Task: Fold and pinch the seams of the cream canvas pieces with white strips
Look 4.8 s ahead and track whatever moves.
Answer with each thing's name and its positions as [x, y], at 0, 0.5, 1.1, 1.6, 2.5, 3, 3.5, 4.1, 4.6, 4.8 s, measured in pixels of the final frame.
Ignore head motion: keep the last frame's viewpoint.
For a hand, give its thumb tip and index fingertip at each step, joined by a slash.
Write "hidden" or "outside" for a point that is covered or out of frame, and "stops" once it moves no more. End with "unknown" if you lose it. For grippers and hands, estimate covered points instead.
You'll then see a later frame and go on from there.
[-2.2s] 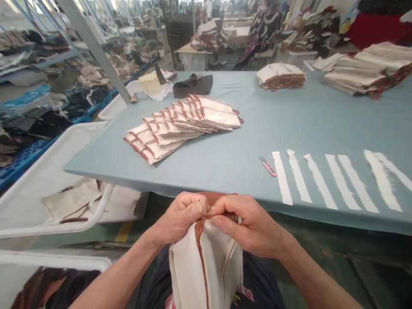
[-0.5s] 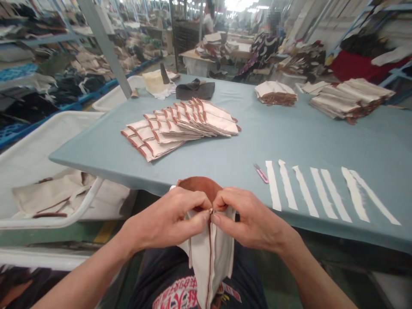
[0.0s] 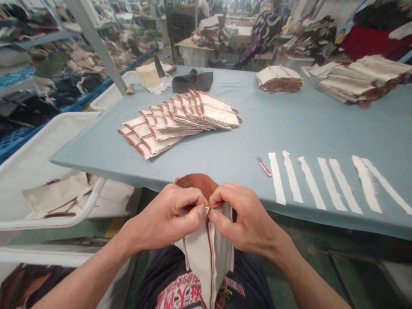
cream canvas piece with brown lining: [207, 245] [206, 251] [193, 262] [188, 268] [224, 249] [221, 244] [222, 261] [196, 259] [198, 263] [197, 268]
left hand: [199, 210]/[202, 224] [208, 217]/[197, 223] [177, 216]/[181, 223] [175, 214]/[173, 227] [202, 207]/[210, 211] [212, 211]/[204, 218] [216, 223]/[201, 230] [194, 231]/[174, 238] [188, 246]/[163, 243] [174, 236]/[142, 243]
right hand: [213, 209]/[218, 216] [208, 207]/[214, 218] [196, 216]/[198, 223] [193, 216]/[193, 219] [218, 215]/[226, 218] [231, 212]/[230, 224] [224, 219]/[225, 232] [199, 220]/[203, 230] [201, 213]/[208, 212] [218, 211]/[220, 210]

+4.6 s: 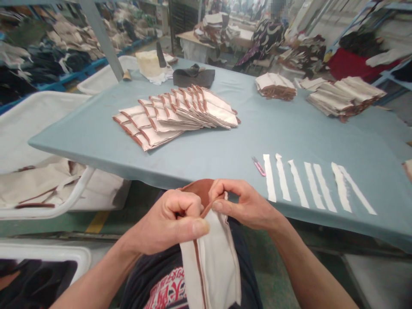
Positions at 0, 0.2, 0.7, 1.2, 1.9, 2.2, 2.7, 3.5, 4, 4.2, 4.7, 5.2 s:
cream canvas piece with brown lining: [211, 249] [212, 253] [236, 230] [231, 231] [225, 237] [214, 237] [214, 242] [221, 243] [225, 241] [223, 238] stops
left hand: [212, 230]/[175, 230] [198, 220]/[156, 230] [221, 206]/[218, 207] [225, 207]/[223, 218] [224, 212]/[214, 226] [221, 210]/[206, 224] [219, 215]/[204, 224] [224, 214]/[212, 224] [219, 214]/[209, 222] [211, 213]/[205, 219] [218, 213]/[209, 217] [222, 209]/[206, 217]
right hand: [209, 204]/[214, 204] [226, 203]/[227, 202] [236, 206]/[243, 209] [235, 207]/[239, 208] [219, 224]/[231, 213] [214, 216]/[227, 214] [212, 210]/[229, 218] [219, 213]/[232, 216] [224, 209]/[232, 217] [222, 207]/[227, 214] stops

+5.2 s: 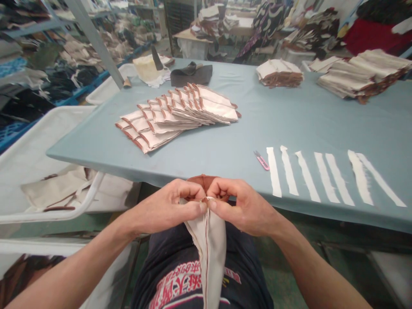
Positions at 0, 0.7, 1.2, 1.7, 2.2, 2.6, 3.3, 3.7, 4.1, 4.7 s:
cream canvas piece with brown lining: [209, 236] [200, 231] [196, 230] [194, 224] [202, 229] [198, 230] [198, 232] [200, 228] [200, 227] [183, 240]
left hand: [209, 207]/[194, 215] [204, 201]/[184, 214] [194, 195]/[186, 214] [196, 201]/[193, 216] [197, 210]/[196, 217] [197, 212]/[190, 220] [194, 220]/[192, 222] [195, 210]/[186, 223] [198, 206]/[186, 222] [188, 197]/[179, 227]
right hand: [211, 205]/[215, 209] [204, 201]/[209, 205] [200, 204]/[205, 206] [202, 215]/[201, 208] [202, 208]/[205, 212] [202, 212]/[201, 215] [199, 216]/[204, 214] [202, 211]/[204, 214] [202, 203]/[199, 186] [187, 227]/[200, 217]

